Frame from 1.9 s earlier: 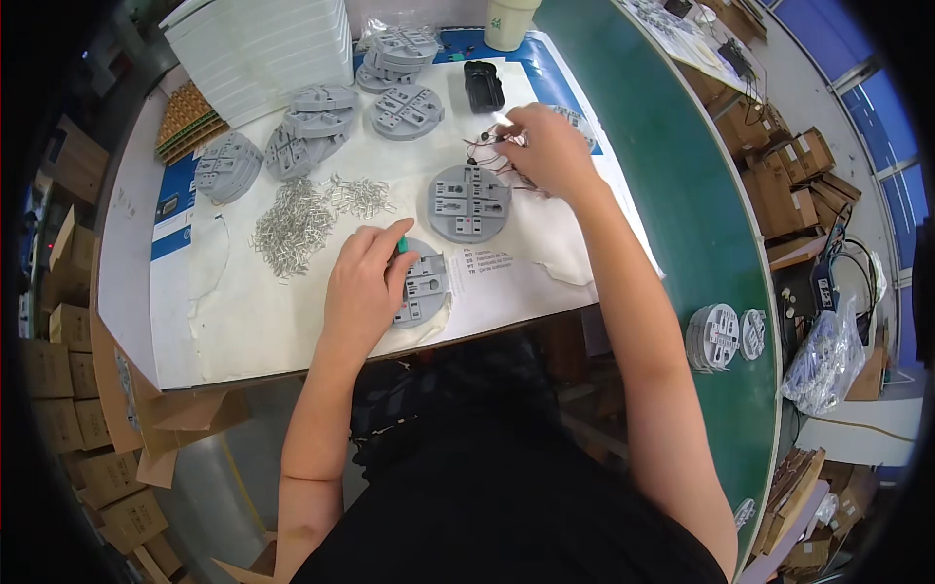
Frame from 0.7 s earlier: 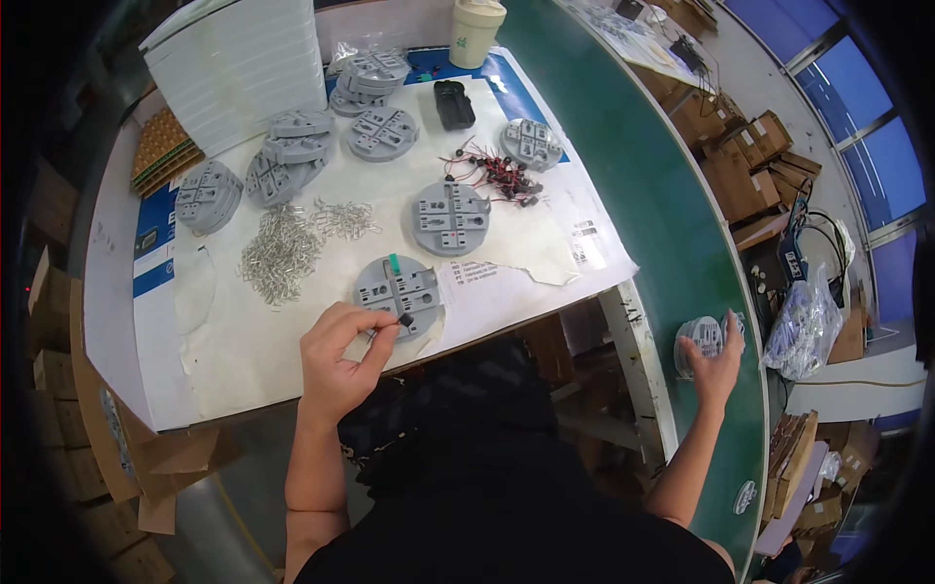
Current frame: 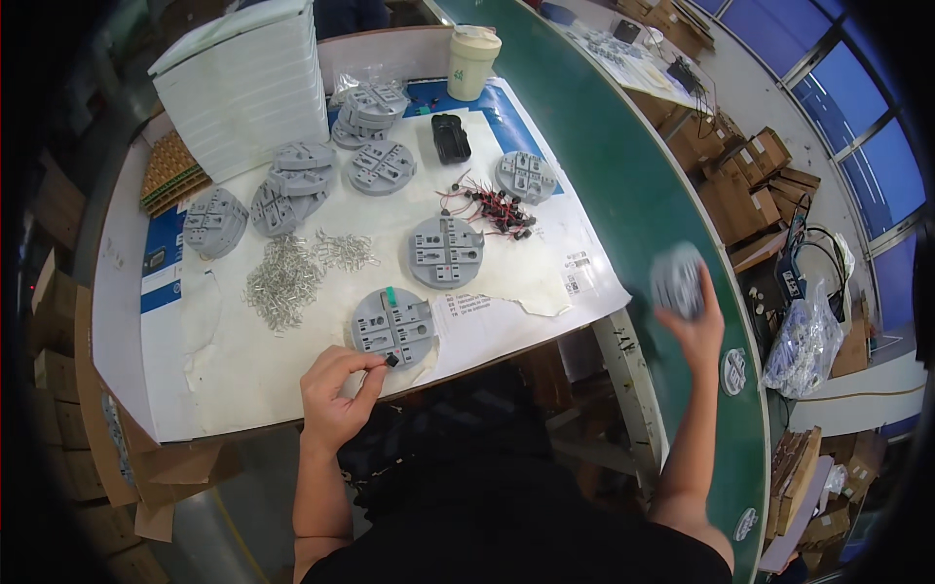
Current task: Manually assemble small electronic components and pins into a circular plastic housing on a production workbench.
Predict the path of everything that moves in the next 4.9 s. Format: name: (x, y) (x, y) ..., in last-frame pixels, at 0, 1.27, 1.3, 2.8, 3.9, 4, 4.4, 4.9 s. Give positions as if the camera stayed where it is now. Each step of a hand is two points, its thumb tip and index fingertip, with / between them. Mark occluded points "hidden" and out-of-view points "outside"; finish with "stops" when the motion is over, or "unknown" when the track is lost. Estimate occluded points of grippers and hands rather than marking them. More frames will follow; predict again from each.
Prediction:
stack of round gray housings: (678, 282) (500, 122) stops
small black component with red wires: (390, 359) (407, 329) (405, 328) (424, 332) (392, 326) stops
left hand: (375, 368)/(372, 363) (377, 346)/(375, 342) (378, 346)/(375, 343) (427, 355)/(395, 290) (420, 374)/(381, 295) unknown
right hand: (656, 312)/(694, 261) (409, 341)/(408, 324) (411, 340)/(408, 323) (494, 220)/(449, 272) (409, 332)/(432, 329) (409, 331)/(433, 328) (406, 333)/(428, 329) (412, 334)/(436, 331)

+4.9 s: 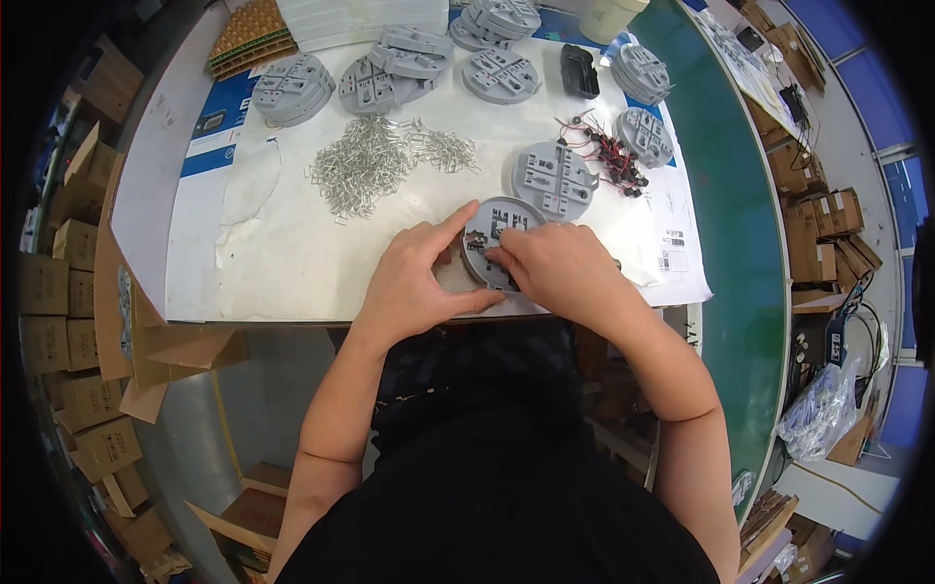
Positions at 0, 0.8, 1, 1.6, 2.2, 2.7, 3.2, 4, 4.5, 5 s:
round gray plastic housing: (503, 244) (503, 244) (500, 246) (500, 247) (501, 250) (692, 146) (768, 240) stops
round gray plastic housing: (644, 136) (644, 136) (644, 136) (644, 136) (644, 136) (644, 136) (646, 136) (483, 255) stops
slim metal hand tool: hidden (581, 261) (585, 255) (587, 256) (591, 250) hidden hidden hidden (525, 153) (539, 203)
small green plastic piece: hidden hidden hidden hidden hidden hidden (447, 236) (436, 241) (477, 254) (477, 255)
left hand: (493, 301)/(477, 204) (494, 300)/(478, 205) (493, 300)/(476, 205) (492, 301)/(478, 204) (486, 297)/(478, 206) (445, 249)/(453, 228) (447, 249)/(448, 225) (451, 259)/(437, 215) (477, 264)/(478, 241) (481, 264)/(478, 240)
right hand: (496, 257)/(521, 262) (486, 259)/(511, 261) (487, 252)/(509, 254) (495, 258)/(507, 256) (503, 265)/(511, 254) (695, 170)/(708, 155) (664, 166)/(669, 161) (479, 176)/(487, 165) (500, 175)/(509, 171) (491, 217)/(512, 190)

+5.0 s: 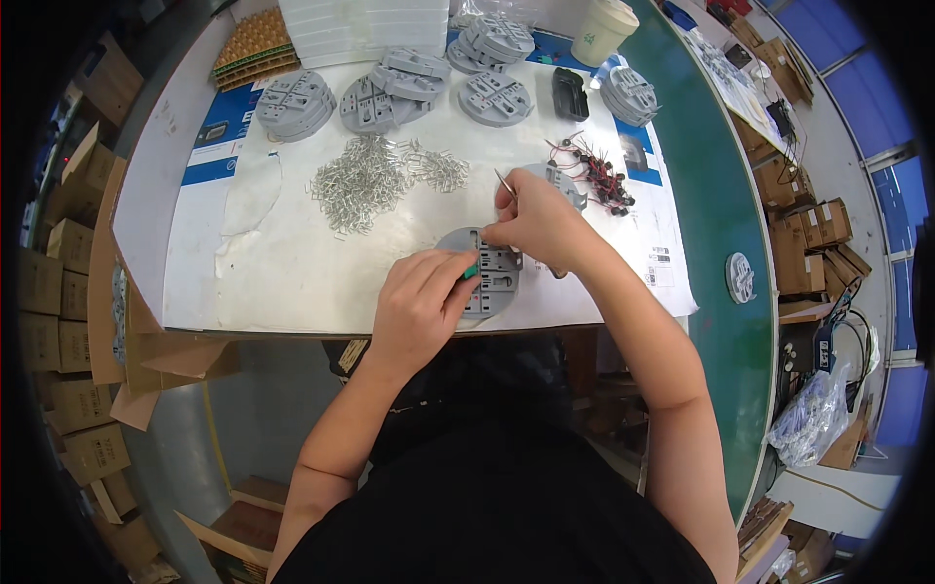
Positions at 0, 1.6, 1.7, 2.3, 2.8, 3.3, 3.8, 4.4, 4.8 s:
round gray plastic housing: (478, 273) (478, 275) (478, 275) (478, 275) (478, 275) (478, 275) (478, 275) (444, 256) (478, 268)
small black component with red wires: hidden (619, 210) (617, 208) (540, 256) (510, 276) (503, 275) (502, 280) (470, 271) (450, 266)
slim metal hand tool: (529, 222) (634, 214) (631, 210) (584, 279) (543, 284) (528, 284) (549, 255) (539, 267) (494, 276)
small green plastic piece: (470, 272) (486, 239) (486, 239) (486, 239) (486, 239) (486, 239) (486, 239) (409, 242) hidden
left hand: (473, 280)/(471, 257) (484, 268)/(485, 228) (486, 270)/(486, 228) (531, 273)/(532, 235) (489, 282)/(493, 269) (486, 283)/(489, 269) (491, 291)/(495, 262) (471, 307)/(445, 220) (481, 318)/(454, 225)
right hand: (483, 236)/(503, 210) (616, 221)/(621, 210) (620, 223)/(624, 211) (538, 267)/(543, 244) (515, 285)/(515, 264) (513, 282)/(521, 279) (541, 213)/(508, 261) (517, 260)/(524, 271) (487, 272)/(508, 276)

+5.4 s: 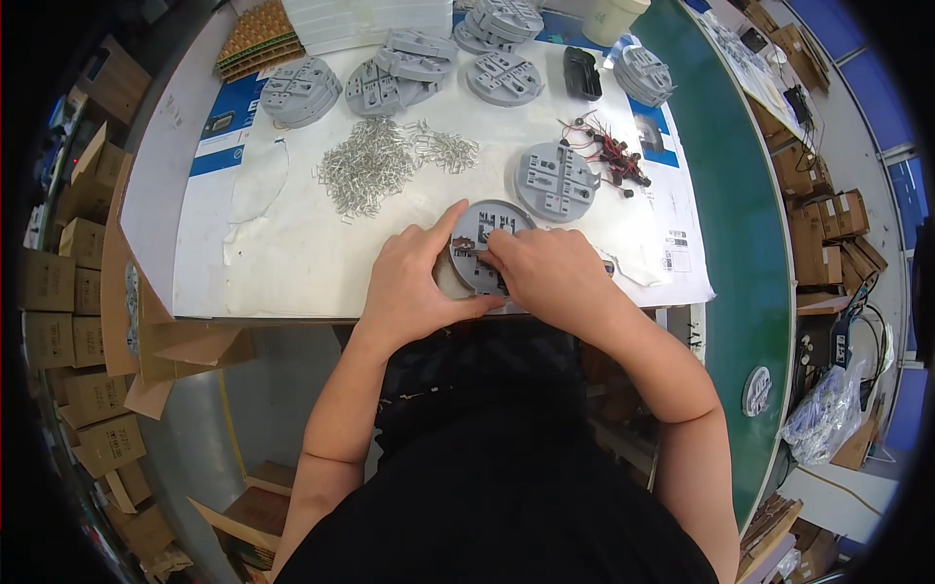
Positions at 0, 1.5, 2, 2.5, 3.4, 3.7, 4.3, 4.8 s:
round gray plastic housing: (492, 248) (489, 250) (488, 254) (762, 238) (781, 290) stops
round gray plastic housing: hidden hidden hidden (654, 72) (654, 72) (642, 70) (468, 253) (478, 251)
slim metal hand tool: (541, 260) (569, 254) (496, 249) hidden hidden hidden (507, 167) (500, 106)
small green plastic piece: hidden hidden hidden hidden (420, 255) (431, 246) (455, 228) hidden
left hand: (493, 304)/(463, 206) (495, 304)/(467, 206) (464, 290)/(460, 219) (415, 242)/(421, 230) (424, 258)/(425, 246) (424, 254)/(425, 242) (460, 305)/(456, 220) (474, 306)/(475, 223)
right hand: (489, 262)/(509, 258) (491, 269)/(496, 258) (491, 289)/(496, 251) (778, 232)/(780, 240) (703, 153)/(709, 158) (655, 79)/(669, 87) (494, 189)/(507, 178) (479, 137)/(483, 132)

